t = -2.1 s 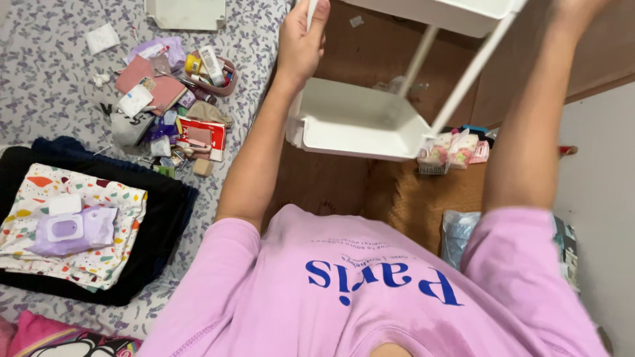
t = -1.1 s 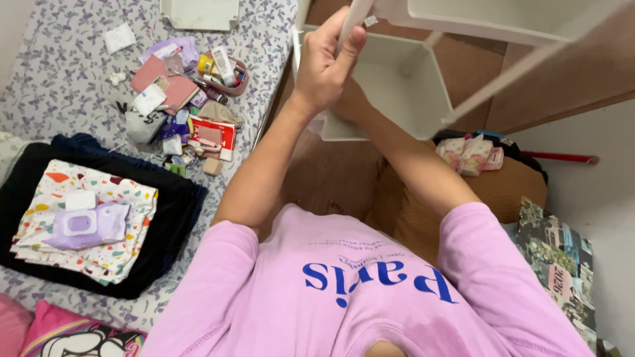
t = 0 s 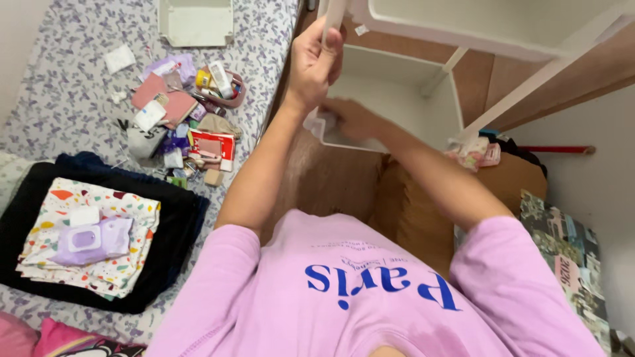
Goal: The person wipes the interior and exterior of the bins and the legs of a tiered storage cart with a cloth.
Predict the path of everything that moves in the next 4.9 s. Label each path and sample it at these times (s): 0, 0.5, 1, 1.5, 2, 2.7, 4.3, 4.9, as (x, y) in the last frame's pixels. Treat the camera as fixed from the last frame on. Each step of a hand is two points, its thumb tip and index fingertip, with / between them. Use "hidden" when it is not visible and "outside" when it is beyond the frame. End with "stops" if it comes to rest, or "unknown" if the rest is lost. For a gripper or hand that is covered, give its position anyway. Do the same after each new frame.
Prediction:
white tiered storage cart: (432, 55) (414, 59) (396, 56) (389, 58) (396, 68) (392, 73) (409, 64) (376, 81)
white wet wipe cloth: (327, 119) (355, 122) (380, 125) (401, 128) (392, 127) (379, 125) hidden (409, 119)
left hand: (334, 29)/(350, 31) (329, 19)/(340, 24) (326, 35)/(330, 48) (332, 39)/(341, 31) (364, 67)/(376, 66) (346, 53)/(353, 68) (369, 63)/(370, 73) (301, 27)/(313, 45)
right hand: (338, 118)/(328, 102) (335, 135)/(328, 132) (325, 139)/(331, 136) (387, 94)/(415, 85) (384, 113)/(395, 94) (384, 132)/(379, 121) (338, 121)/(329, 125) (411, 138)/(414, 130)

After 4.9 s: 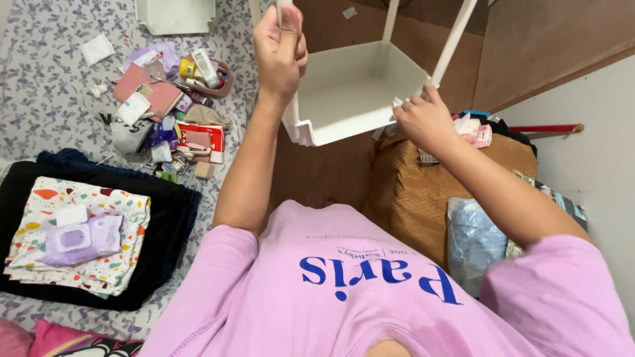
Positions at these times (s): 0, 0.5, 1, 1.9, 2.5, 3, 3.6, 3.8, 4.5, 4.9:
white tiered storage cart: (362, 64) (327, 44) (396, 45) (411, 8) (463, 16) (462, 23) (507, 27) (513, 29) (511, 38) (465, 28)
white wet wipe cloth: (399, 105) (457, 56) (362, 98) (349, 55) (329, 73) (352, 86) (383, 103) (377, 49) (349, 55) (331, 124)
left hand: (282, 10)/(295, 29) outside/(248, 17) unknown
right hand: (402, 125)/(405, 116) (440, 92)/(464, 50) (390, 42)/(381, 54) (373, 39)/(359, 34) (323, 91)/(319, 78) (363, 125)/(361, 128) (382, 96)/(379, 93) (375, 44)/(375, 39) (356, 54)/(353, 43) (335, 133)/(328, 128)

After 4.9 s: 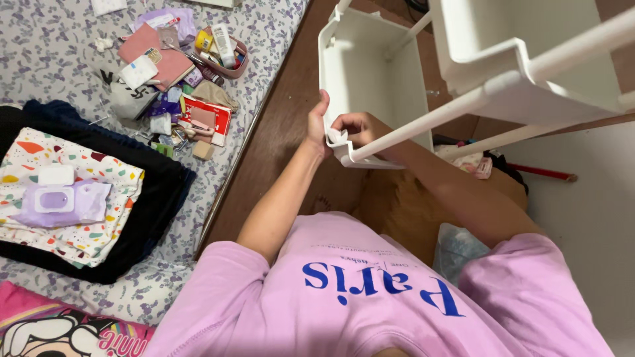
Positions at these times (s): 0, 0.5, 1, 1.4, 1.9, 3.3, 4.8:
white tiered storage cart: (486, 69) (501, 52) (524, 81) (493, 62) (487, 47) (490, 61) (522, 79)
white wet wipe cloth: (338, 136) (378, 74) (354, 68) (335, 105) hidden (373, 80) (390, 112)
left hand: (321, 92)/(352, 100) (337, 101)/(365, 105) (345, 101)/(373, 111) (324, 83)/(352, 91) (313, 79)/(336, 78) (326, 82)/(361, 83) (331, 80)/(367, 84)
right hand: (341, 145)/(334, 139) (381, 83)/(377, 70) (355, 75)/(358, 63) (335, 113)/(332, 103) (377, 124)/(370, 119) (385, 97)/(386, 71) (395, 120)/(391, 109)

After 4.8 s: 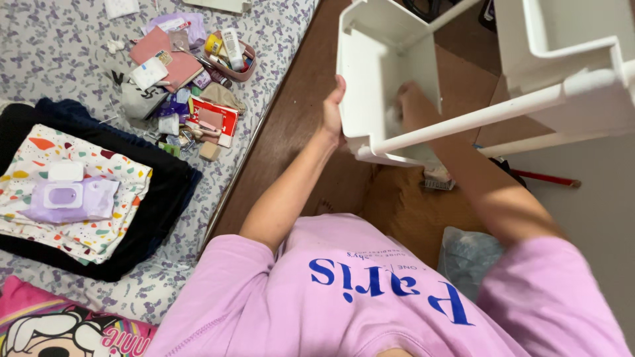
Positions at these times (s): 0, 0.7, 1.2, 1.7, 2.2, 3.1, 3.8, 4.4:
white tiered storage cart: (526, 74) (515, 56) (495, 49) (494, 47) (522, 50) (460, 62) (393, 63) (391, 120)
white wet wipe cloth: (395, 111) (370, 79) (358, 119) (377, 85) (394, 55) hidden hidden hidden
left hand: (338, 76)/(372, 81) (337, 83)/(369, 84) (322, 75)/(353, 79) (321, 75)/(352, 76) (337, 81)/(370, 83) (346, 82)/(369, 87) (279, 34)/(271, 20) (339, 53)/(343, 67)
right hand: (400, 118)/(395, 108) (366, 89)/(381, 68) (365, 127)/(356, 132) (373, 133)/(365, 132) (388, 78)/(387, 71) (388, 119)/(381, 120) (496, 36)/(480, 41) (466, 91)/(455, 93)

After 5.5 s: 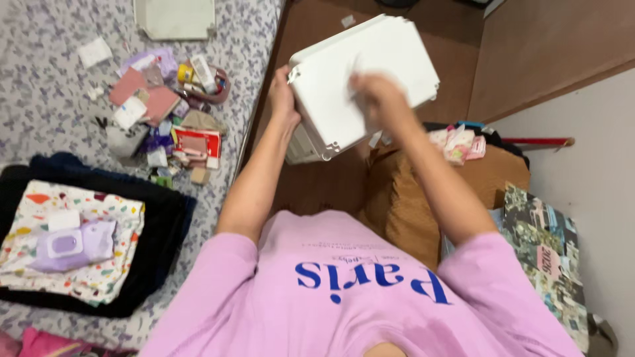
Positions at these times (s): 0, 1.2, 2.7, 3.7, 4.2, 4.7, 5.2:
white tiered storage cart: (352, 89) (360, 91) (333, 83) (346, 79) (357, 77) (367, 84) (361, 79)
white wet wipe cloth: (357, 84) (350, 98) (370, 88) (353, 111) (340, 55) (463, 29) hidden
left hand: (286, 69)/(296, 70) (296, 64)/(304, 68) (269, 5)/(273, 24) (309, 36)/(329, 37) (301, 48)/(321, 45) (297, 77)/(318, 76) (263, 7)/(274, 13)
right hand: (371, 85)/(362, 83) (358, 82)/(354, 66) (354, 95)/(381, 73) (357, 99)/(358, 88) (343, 78)/(374, 50) (464, 30)/(458, 29) (467, 27)/(441, 40)

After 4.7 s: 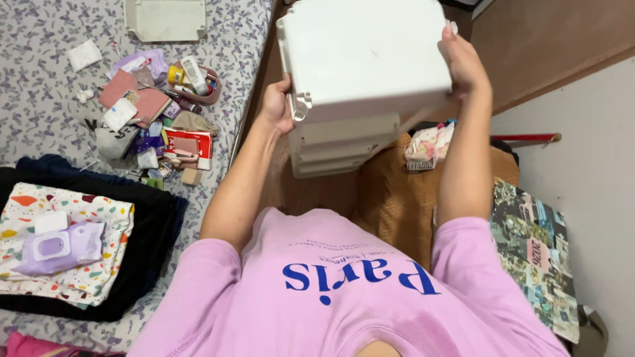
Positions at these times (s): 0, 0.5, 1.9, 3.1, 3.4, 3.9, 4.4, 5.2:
white tiered storage cart: (357, 84) (351, 80) (313, 113) (313, 101) (305, 77) (301, 62) (317, 65) (317, 65)
white wet wipe cloth: (451, 28) hidden (415, 74) hidden hidden hidden hidden hidden
left hand: (288, 79)/(309, 77) (252, 9)/(264, 15) (270, 103)/(282, 105) (244, 111)/(250, 107) (236, 132)/(242, 132) (131, 224)/(141, 223) (70, 270)/(79, 266) (61, 257)/(87, 258)
right hand: (453, 29)/(447, 28) (455, 26)/(430, 40) (416, 61)/(417, 47) (357, 83)/(350, 82) (358, 75)/(350, 78) (323, 67)/(332, 69) (104, 218)/(96, 210) (68, 235)/(78, 230)

